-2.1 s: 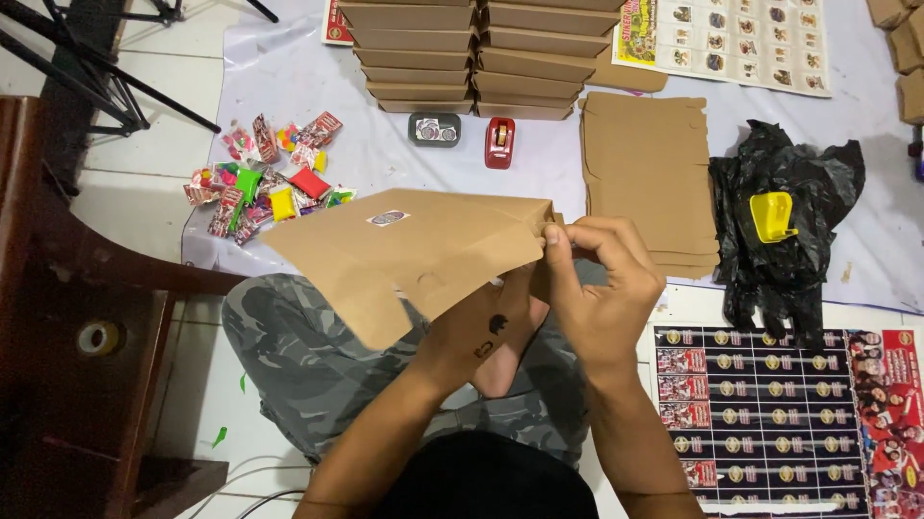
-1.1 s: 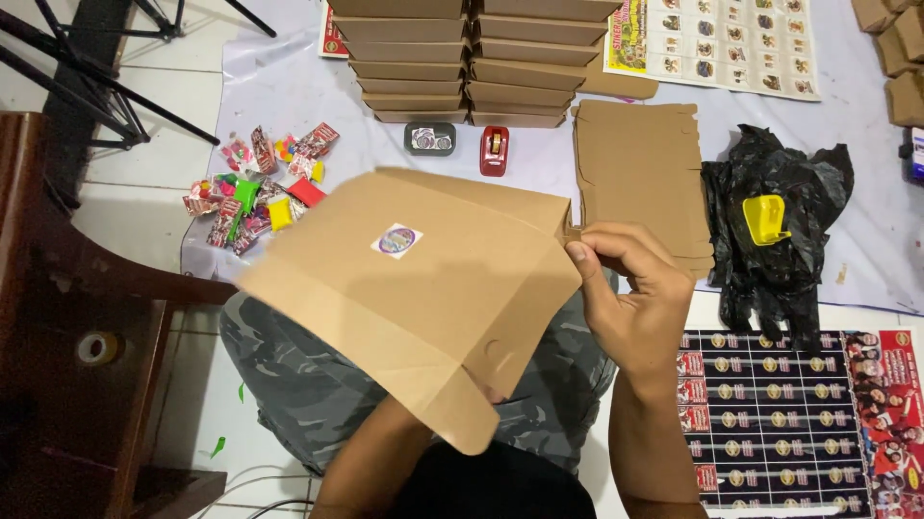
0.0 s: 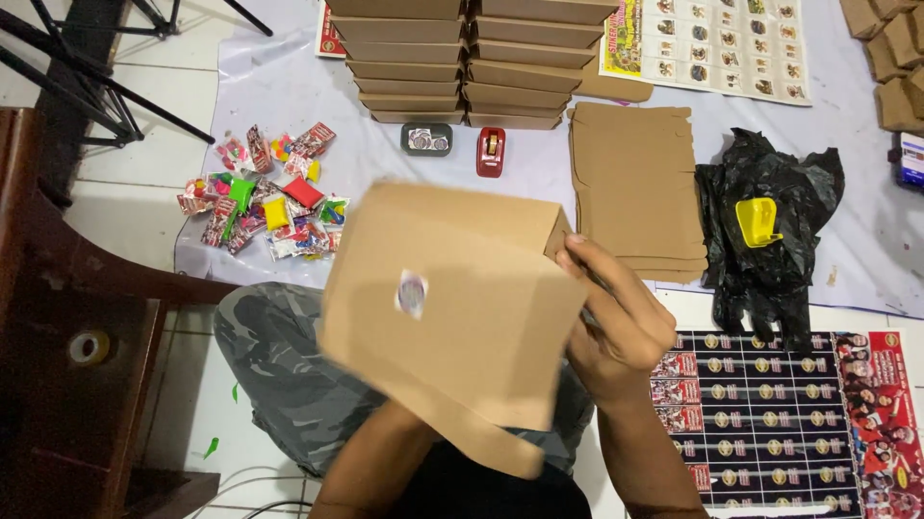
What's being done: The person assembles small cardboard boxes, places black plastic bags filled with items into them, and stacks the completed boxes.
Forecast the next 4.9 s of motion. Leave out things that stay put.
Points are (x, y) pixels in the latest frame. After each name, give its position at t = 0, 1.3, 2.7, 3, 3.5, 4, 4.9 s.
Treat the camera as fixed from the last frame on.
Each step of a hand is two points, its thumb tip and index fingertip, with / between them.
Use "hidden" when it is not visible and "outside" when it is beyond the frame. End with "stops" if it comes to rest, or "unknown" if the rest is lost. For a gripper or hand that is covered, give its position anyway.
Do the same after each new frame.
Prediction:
brown cardboard box with round sticker: (455, 310) (483, 199) (475, 244) (487, 270) (505, 272) (492, 268) (472, 236)
left hand: (469, 257)/(471, 236) (532, 214)/(512, 215) (570, 299)/(564, 294) (576, 304)/(571, 319) (564, 315)/(562, 327) (577, 292)/(568, 299) (554, 254)/(556, 258)
right hand: (556, 274)/(554, 266) (536, 292)/(548, 266) (573, 255)/(577, 256) (587, 280)/(590, 283) (594, 311)/(600, 316) (587, 278)/(592, 291) (576, 242)/(572, 239)

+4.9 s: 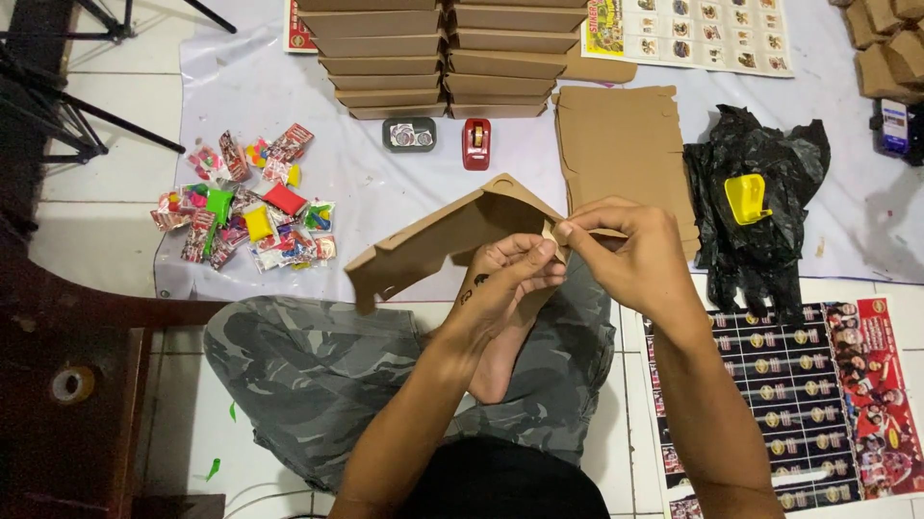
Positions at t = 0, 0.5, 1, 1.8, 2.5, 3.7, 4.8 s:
brown cardboard box with round sticker: (462, 231) (449, 223) (456, 215) (452, 221) (457, 248) (513, 278) (565, 247)
left hand: (548, 243)/(549, 247) (538, 240)/(534, 223) (547, 241)/(541, 224) (546, 251)/(548, 256) (565, 252)/(573, 261) (571, 316)/(566, 297) (462, 280)/(472, 269)
right hand: (570, 231)/(565, 228) (551, 228)/(548, 226) (562, 230)/(562, 229) (552, 263)/(555, 258) (579, 251)/(578, 228) (593, 319)/(597, 318) (595, 302)/(617, 283)

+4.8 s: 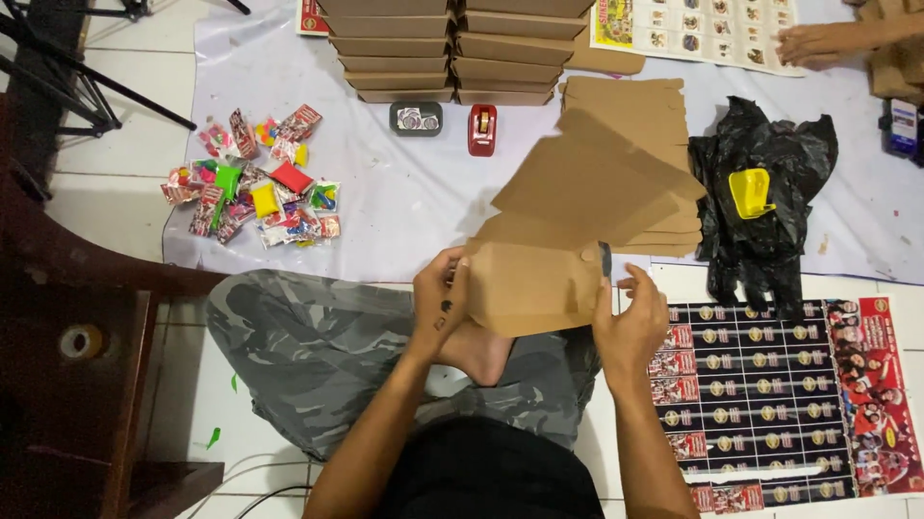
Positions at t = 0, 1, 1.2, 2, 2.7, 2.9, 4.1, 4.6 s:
brown cardboard box with round sticker: (570, 231) (610, 264) (611, 293) (603, 301) (599, 290) (602, 277) (585, 262) (571, 263)
left hand: (464, 261)/(475, 251) (516, 247)/(515, 242) (514, 250)/(516, 247) (510, 259)/(512, 257) (510, 258)/(507, 255) (514, 257)/(513, 253) (529, 268)/(518, 257) (532, 275)/(523, 260)
right hand: (599, 288)/(622, 270) (529, 246)/(547, 239) (530, 247)/(546, 239) (548, 246)/(551, 238) (551, 254)/(549, 243) (552, 254)/(548, 243) (562, 257)/(550, 244) (549, 251)/(530, 233)

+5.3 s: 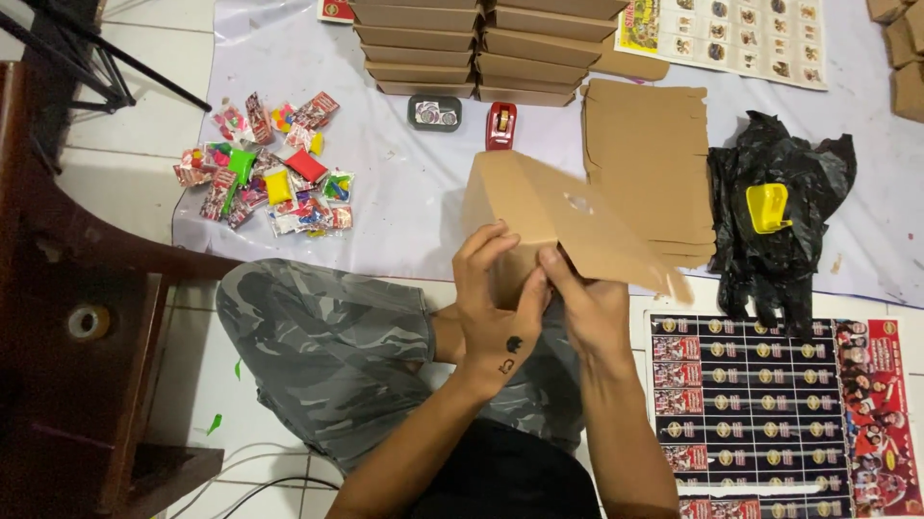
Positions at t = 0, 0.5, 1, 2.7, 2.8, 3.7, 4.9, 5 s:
brown cardboard box with round sticker: (549, 223) (559, 221) (589, 248) (611, 171) (602, 161) (587, 234) (550, 222) (555, 223)
left hand: (549, 265)/(517, 234) (560, 275)/(521, 228) (538, 263)/(530, 250) (541, 223)/(513, 165) (526, 209)/(518, 165) (549, 244)/(529, 244) (504, 282)/(505, 278) (510, 283)/(510, 276)
right hand: (541, 259)/(554, 244) (533, 235)/(541, 244) (546, 254)/(544, 263) (595, 177)/(556, 161) (549, 227)/(533, 193) (541, 250)/(538, 251) (522, 284)/(510, 271) (525, 285)/(515, 271)

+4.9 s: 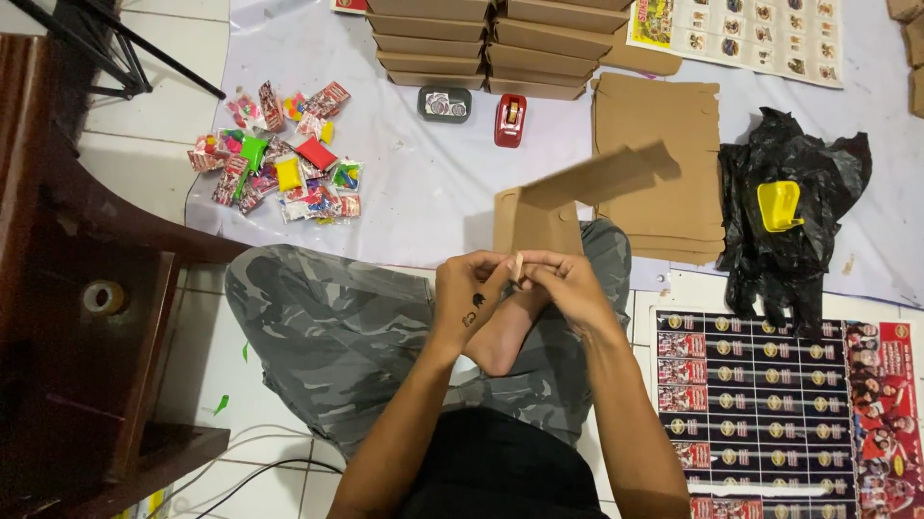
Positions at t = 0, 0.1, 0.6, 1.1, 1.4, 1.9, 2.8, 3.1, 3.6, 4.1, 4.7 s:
brown cardboard box with round sticker: (556, 209) (560, 210) (596, 225) (631, 248) (636, 247) (625, 227) (592, 205) (571, 182) (590, 173) (531, 213) (556, 225)
left hand: (508, 267)/(510, 263) (515, 268)/(515, 261) (540, 262)/(540, 253) (563, 274)/(562, 248) (560, 279)/(554, 246) (565, 288)/(552, 255) (560, 272)/(552, 269) (558, 268)/(557, 274) (525, 216)/(508, 209) (483, 218)/(451, 231) (495, 194)/(460, 211)
right hand: (526, 271)/(515, 258) (529, 272)/(520, 258) (548, 253)/(544, 249) (570, 249)/(557, 244) (569, 253)/(559, 246) (572, 258)/(556, 245) (568, 255)/(547, 242) (558, 237)/(550, 246) (531, 267)/(542, 285) (495, 330)/(502, 329) (650, 177)/(649, 184)

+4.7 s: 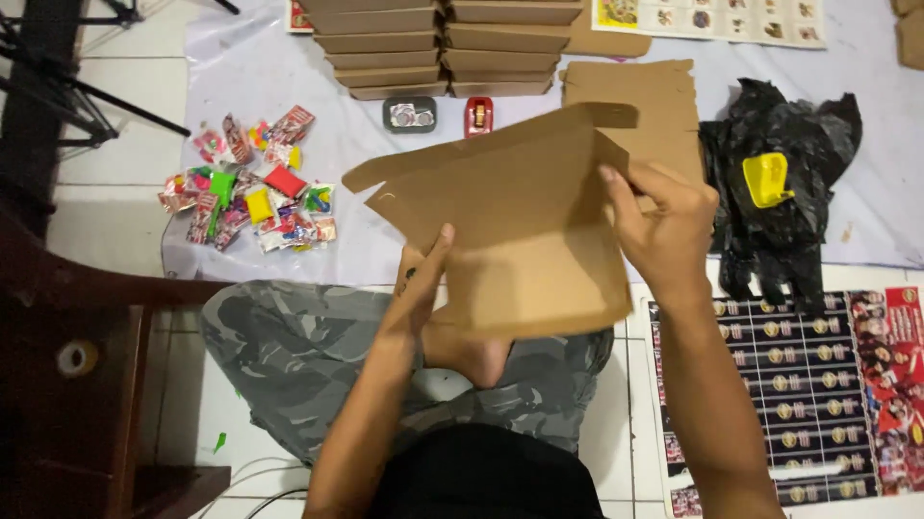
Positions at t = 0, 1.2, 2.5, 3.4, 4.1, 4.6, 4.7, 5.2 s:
brown cardboard box with round sticker: (520, 231) (460, 248) (444, 294) (429, 299) (450, 298) (440, 301) (441, 302) (438, 316)
left hand: (454, 207)/(429, 223) (501, 245)/(493, 259) (502, 284)/(497, 283) (520, 302)/(513, 306) (513, 307)/(516, 290) (508, 309)/(514, 305) (506, 310)/(513, 309) (519, 309)/(531, 306)
right hand: (605, 174)/(604, 182) (516, 246)/(519, 249) (515, 271)/(512, 274) (536, 293)/(529, 293) (523, 296)/(521, 301) (528, 301)/(525, 301) (523, 304)/(523, 303) (537, 310)/(544, 308)

